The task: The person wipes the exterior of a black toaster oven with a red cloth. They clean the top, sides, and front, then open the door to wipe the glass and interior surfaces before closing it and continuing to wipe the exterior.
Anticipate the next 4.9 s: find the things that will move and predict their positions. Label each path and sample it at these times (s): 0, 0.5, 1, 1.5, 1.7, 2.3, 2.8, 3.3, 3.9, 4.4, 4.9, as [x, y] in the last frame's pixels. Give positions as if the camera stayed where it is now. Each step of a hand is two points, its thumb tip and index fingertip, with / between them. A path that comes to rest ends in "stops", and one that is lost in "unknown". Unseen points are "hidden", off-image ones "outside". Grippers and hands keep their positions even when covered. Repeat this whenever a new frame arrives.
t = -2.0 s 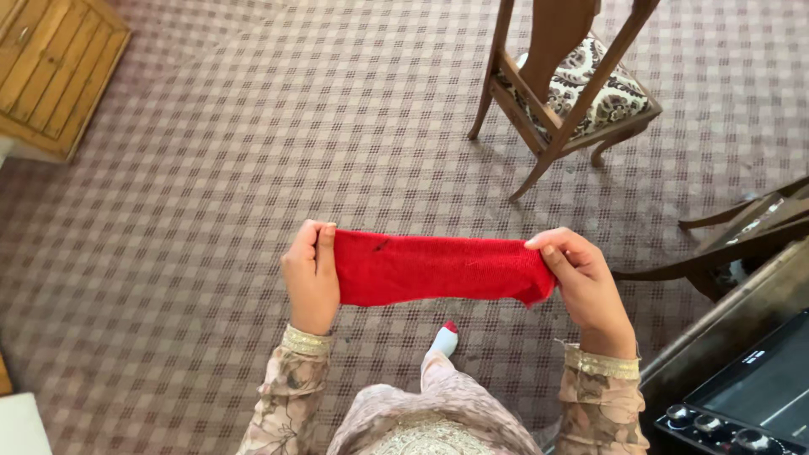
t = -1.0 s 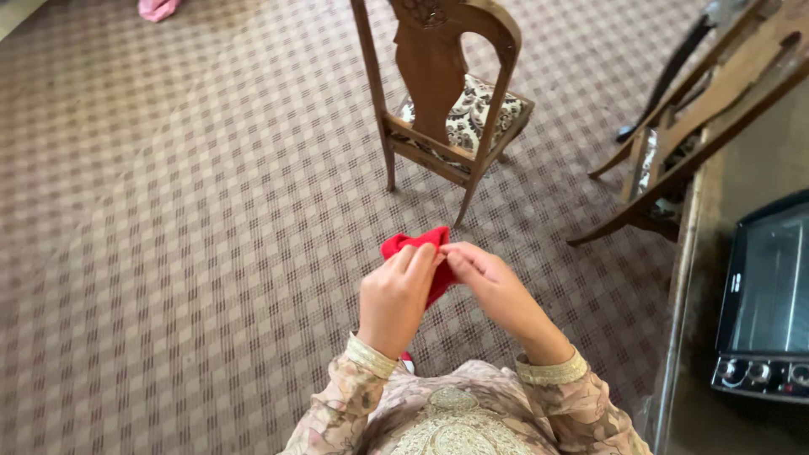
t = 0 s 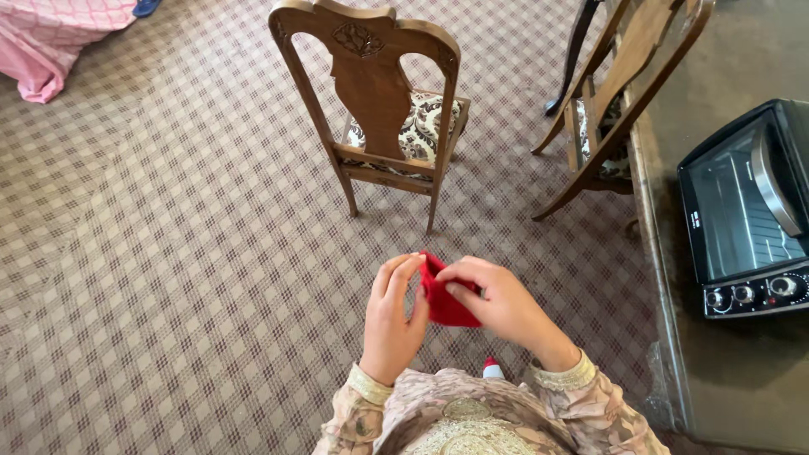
red cloth: [447, 297] [440, 285] [444, 273] [443, 289] [451, 281] [575, 260] [703, 230] outside [798, 269] [778, 201] [731, 125]
left hand: [421, 289]/[419, 261] [428, 291]/[427, 278] [427, 273]/[410, 224] [450, 277]/[441, 273] [463, 276]/[461, 268] [595, 244]/[600, 239] [708, 199]/[698, 195] [775, 183]/[796, 150] [779, 173]/[771, 177] [680, 127]/[675, 135] [634, 125]/[630, 131]
right hand: [453, 291]/[442, 281] [460, 276]/[453, 267] [467, 258]/[470, 246] [490, 241]/[483, 208] [554, 229]/[517, 206] [574, 288]/[580, 249] [723, 204]/[701, 199] outside [783, 252]/outside [740, 170]/[807, 183] [676, 110]/[721, 89]

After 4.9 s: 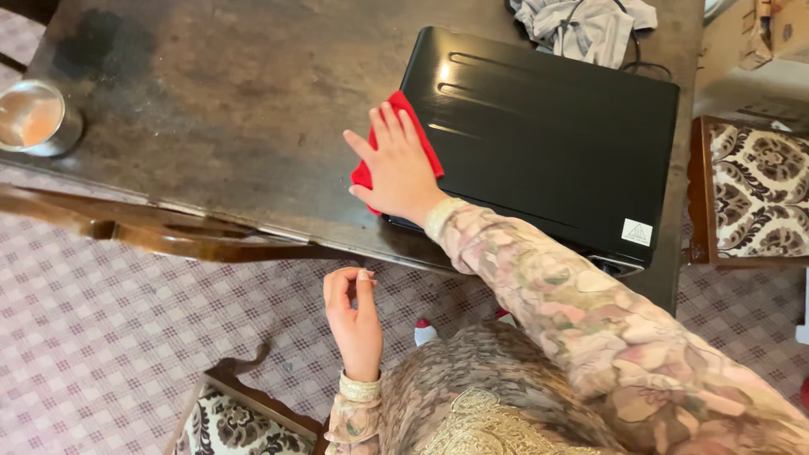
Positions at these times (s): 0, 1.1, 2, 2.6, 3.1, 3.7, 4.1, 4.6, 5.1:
red cloth: [398, 149] [530, 213] [573, 114] [434, 64] [384, 123] [368, 177] [473, 196] [548, 231] [595, 253]
left hand: [363, 275]/[368, 279] [508, 222]/[503, 221] [434, 194]/[426, 192] [338, 160]/[333, 161] [320, 172]/[317, 173] [365, 237]/[359, 237] [444, 256]/[438, 255] [491, 271]/[483, 271] [513, 278]/[507, 278]
right hand: [352, 190]/[349, 134] [515, 241]/[508, 197] [553, 119]/[567, 81] [421, 66]/[422, 37] [353, 131]/[360, 131] [361, 223]/[341, 183] [457, 241]/[449, 206] [544, 261]/[528, 240] [594, 283]/[583, 269]

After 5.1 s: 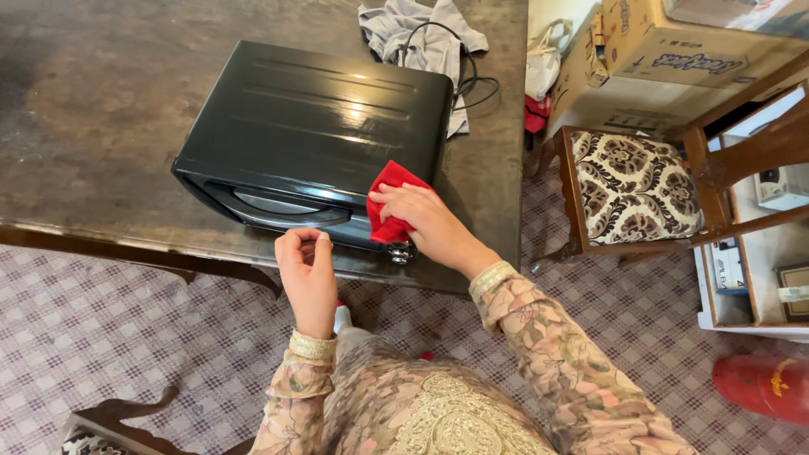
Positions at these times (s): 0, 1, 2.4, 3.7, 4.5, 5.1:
red cloth: [397, 200] [398, 147] [374, 186] [370, 258] [202, 198] [291, 226]
glass toaster oven door: [281, 211] [281, 211] [281, 211] [288, 209] [300, 209] [281, 208]
left hand: [325, 235]/[321, 237] [266, 222]/[264, 225] [282, 225]/[320, 231] [228, 212]/[262, 213] [231, 213]/[267, 204] [232, 218]/[270, 220]
right hand: [408, 228]/[386, 215] [389, 178]/[390, 144] [368, 209]/[343, 178] [374, 237]/[376, 219] [209, 216]/[198, 199] [295, 222]/[286, 215]

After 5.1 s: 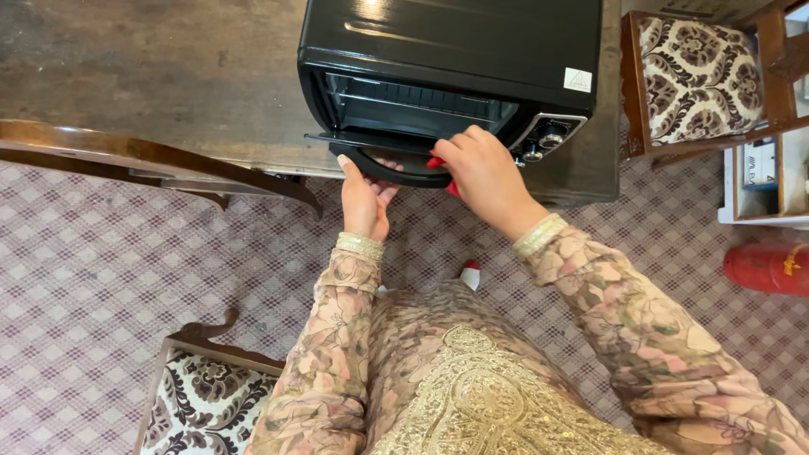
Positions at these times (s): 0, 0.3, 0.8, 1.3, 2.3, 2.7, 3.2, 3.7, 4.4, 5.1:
red cloth: [445, 172] [485, 177] [517, 187] [482, 185] [323, 164] [406, 159] [540, 169] [556, 224] [491, 248] [460, 248]
glass toaster oven door: [404, 149] [409, 150] [410, 156] [401, 154] [427, 164] [399, 151] [429, 153] [427, 161] [408, 193] [403, 200]
left hand: [342, 158]/[381, 162] [342, 159]/[381, 163] [345, 162]/[385, 169] [339, 162]/[379, 168] [385, 178]/[400, 170] [355, 168]/[392, 160] [364, 165]/[402, 167] [360, 177]/[400, 179] [352, 230]/[378, 213] [342, 244]/[364, 235]
right hand: [448, 167]/[441, 159] [490, 174]/[483, 165] [535, 187]/[524, 176] [481, 180]/[477, 164] [328, 171]/[324, 165] [416, 177]/[399, 149] [545, 192]/[534, 163] [557, 194]/[552, 177] [492, 215]/[487, 201] [463, 220]/[458, 209]

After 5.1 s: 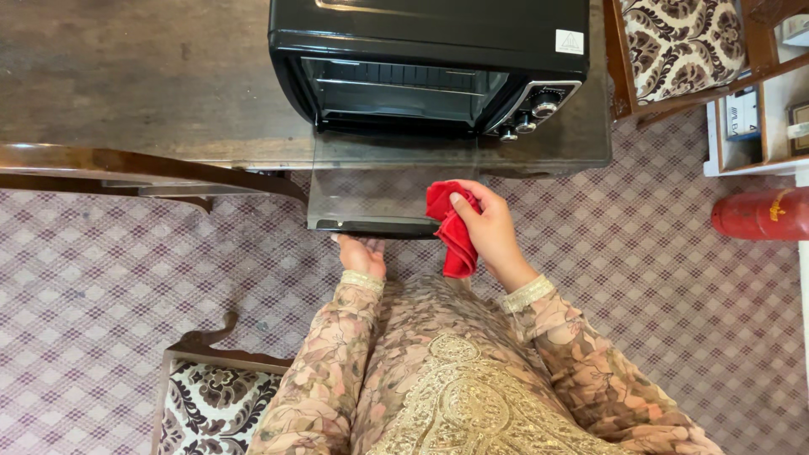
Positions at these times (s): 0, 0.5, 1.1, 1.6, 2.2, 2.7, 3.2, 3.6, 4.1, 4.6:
red cloth: [453, 225] [454, 210] [430, 122] [417, 89] [312, 87] [308, 82] [411, 105] [427, 121] [320, 123] [290, 214]
left hand: [333, 233]/[355, 222] [289, 236]/[305, 237] [279, 211]/[312, 203] [277, 205]/[303, 201] [283, 190]/[304, 189] [283, 194]/[303, 195] [287, 209]/[305, 211] [272, 233]/[287, 233] [267, 241]/[279, 240] [248, 247]/[260, 245]
right hand: [453, 196]/[447, 185] [470, 186]/[449, 184] [421, 124]/[440, 97] [408, 95]/[432, 73] [304, 95]/[319, 69] [324, 97]/[305, 80] [415, 111]/[406, 103] [434, 128]/[431, 108] [326, 146]/[314, 124] [293, 207]/[281, 194]

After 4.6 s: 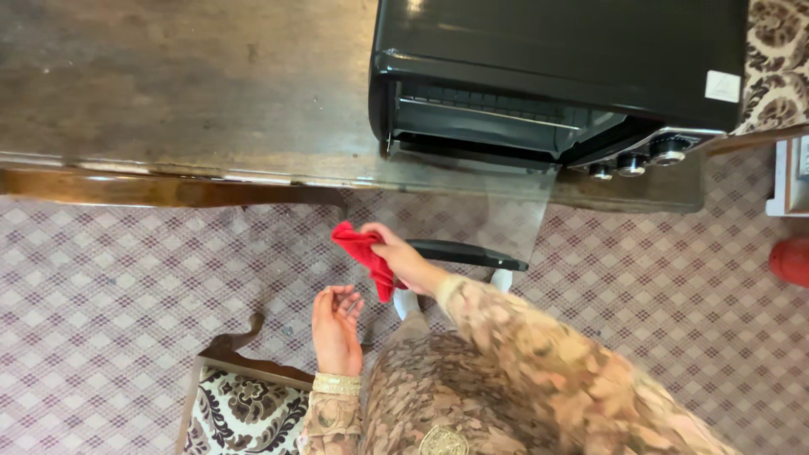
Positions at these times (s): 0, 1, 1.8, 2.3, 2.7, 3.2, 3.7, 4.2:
red cloth: [367, 255] [545, 302] [605, 289] [604, 215] [524, 179] [541, 180] [425, 167] [463, 202]
left hand: [326, 292]/[338, 290] [341, 307]/[363, 312] [422, 279]/[453, 280] [398, 298]/[427, 294] [374, 304]/[400, 298] [388, 293]/[411, 291] [343, 342]/[362, 337] [364, 298]/[384, 293]
right hand: [371, 248]/[359, 233] [575, 292]/[550, 280] [655, 275]/[624, 256] [631, 229]/[619, 188] [541, 177]/[537, 148] [553, 190]/[566, 142] [441, 176]/[441, 123] [482, 232]/[458, 175]

